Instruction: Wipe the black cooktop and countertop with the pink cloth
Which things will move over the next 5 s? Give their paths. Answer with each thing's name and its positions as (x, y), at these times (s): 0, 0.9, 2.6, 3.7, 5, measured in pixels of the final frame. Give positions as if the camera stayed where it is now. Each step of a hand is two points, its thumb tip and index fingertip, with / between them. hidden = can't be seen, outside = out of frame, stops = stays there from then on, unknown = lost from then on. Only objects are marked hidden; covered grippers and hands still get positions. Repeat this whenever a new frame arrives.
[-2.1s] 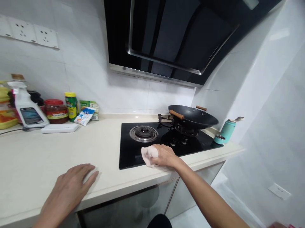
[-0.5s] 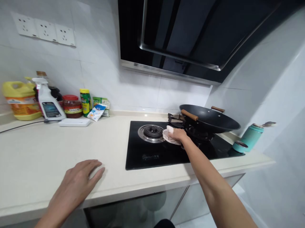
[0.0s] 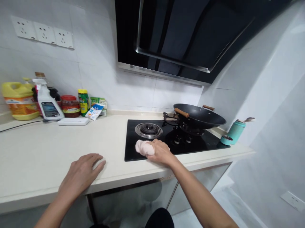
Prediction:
pink cloth: (145, 148) hidden hidden (159, 147) (163, 154)
left hand: (103, 162)/(102, 160) (104, 162)/(103, 159) (99, 160)/(102, 159) (174, 153)/(172, 146) (179, 162)/(178, 156)

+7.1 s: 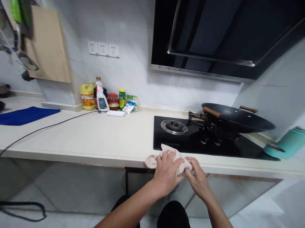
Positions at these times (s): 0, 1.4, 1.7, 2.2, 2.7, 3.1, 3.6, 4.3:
pink cloth: (169, 161) (228, 199) (230, 206) (220, 222) (230, 213) (225, 205) (240, 209) (188, 147)
left hand: (182, 176)/(182, 161) (203, 196)/(198, 190) (207, 200)/(200, 192) (208, 204)/(199, 189) (202, 204)/(202, 192) (188, 186)/(187, 192) (202, 164)/(202, 167) (165, 130)/(163, 128)
right hand: (186, 168)/(184, 164) (273, 200)/(271, 205) (264, 185)/(266, 186) (251, 214)/(240, 214) (263, 208)/(257, 196) (269, 212)/(263, 211) (253, 167)/(239, 175) (191, 133)/(188, 130)

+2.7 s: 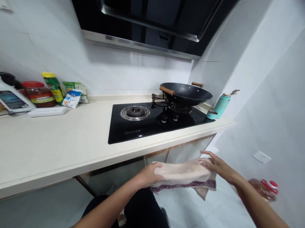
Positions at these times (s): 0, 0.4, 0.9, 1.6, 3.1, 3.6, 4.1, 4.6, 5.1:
pink cloth: (183, 176) (178, 174) (184, 176) (147, 133) hidden hidden hidden (114, 120) (140, 126)
left hand: (162, 180)/(164, 168) (146, 172)/(146, 178) (153, 149)/(155, 151) (115, 123)/(114, 120) (99, 152)/(101, 147) unknown
right hand: (203, 163)/(200, 155) (206, 165)/(203, 165) (194, 136)/(186, 146) (147, 118)/(147, 115) unknown

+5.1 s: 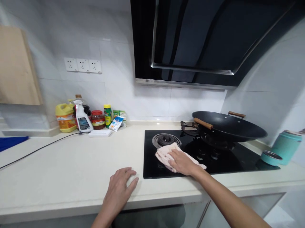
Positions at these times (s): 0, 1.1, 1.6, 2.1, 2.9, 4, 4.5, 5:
pink cloth: (175, 158) (145, 184) (214, 181) (207, 181) hidden (127, 194) (132, 173) (137, 143)
left hand: (135, 179)/(136, 175) (129, 169)/(131, 167) (132, 171)/(133, 170) (136, 173)/(136, 172) (135, 175)/(136, 174) (132, 182)/(132, 170) (140, 167)/(142, 160) (144, 139)/(144, 135)
right hand: (169, 160)/(167, 154) (137, 198)/(136, 191) (208, 173)/(208, 172) (201, 172)/(204, 171) unknown

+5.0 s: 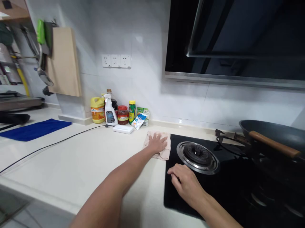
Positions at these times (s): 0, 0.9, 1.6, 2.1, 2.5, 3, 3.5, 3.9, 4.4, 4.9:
pink cloth: (158, 145) (129, 149) (118, 159) (135, 170) (65, 168) (51, 199) outside (70, 204) (30, 191) (93, 212)
left hand: (167, 142)/(166, 137) (134, 148)/(133, 142) (132, 155)/(128, 148) (148, 171)/(146, 159) (83, 161)/(81, 154) (61, 192)/(64, 182) outside/(153, 227) (71, 220)/(74, 193) (35, 198)/(36, 181) (95, 222)/(104, 200)
right hand: (174, 174)/(169, 176) (178, 173)/(173, 174) (188, 162)/(183, 161) (190, 167)/(185, 166) (189, 167)/(184, 167) (187, 169)/(183, 168) (188, 169)/(183, 168) (187, 170)/(184, 170) (187, 170)/(183, 170) (208, 171)/(199, 168)

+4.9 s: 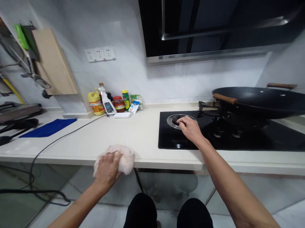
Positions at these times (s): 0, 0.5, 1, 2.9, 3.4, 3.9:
pink cloth: (115, 161) (183, 161) (190, 158) (266, 158) (260, 147) (266, 137)
left hand: (118, 166)/(120, 154) (187, 162)/(192, 156) (176, 168)/(183, 158) unknown
right hand: (181, 123)/(177, 124) (213, 174)/(207, 168) (182, 168)/(181, 153) (270, 166)/(260, 154) (266, 142)/(277, 128) (248, 133)/(245, 128)

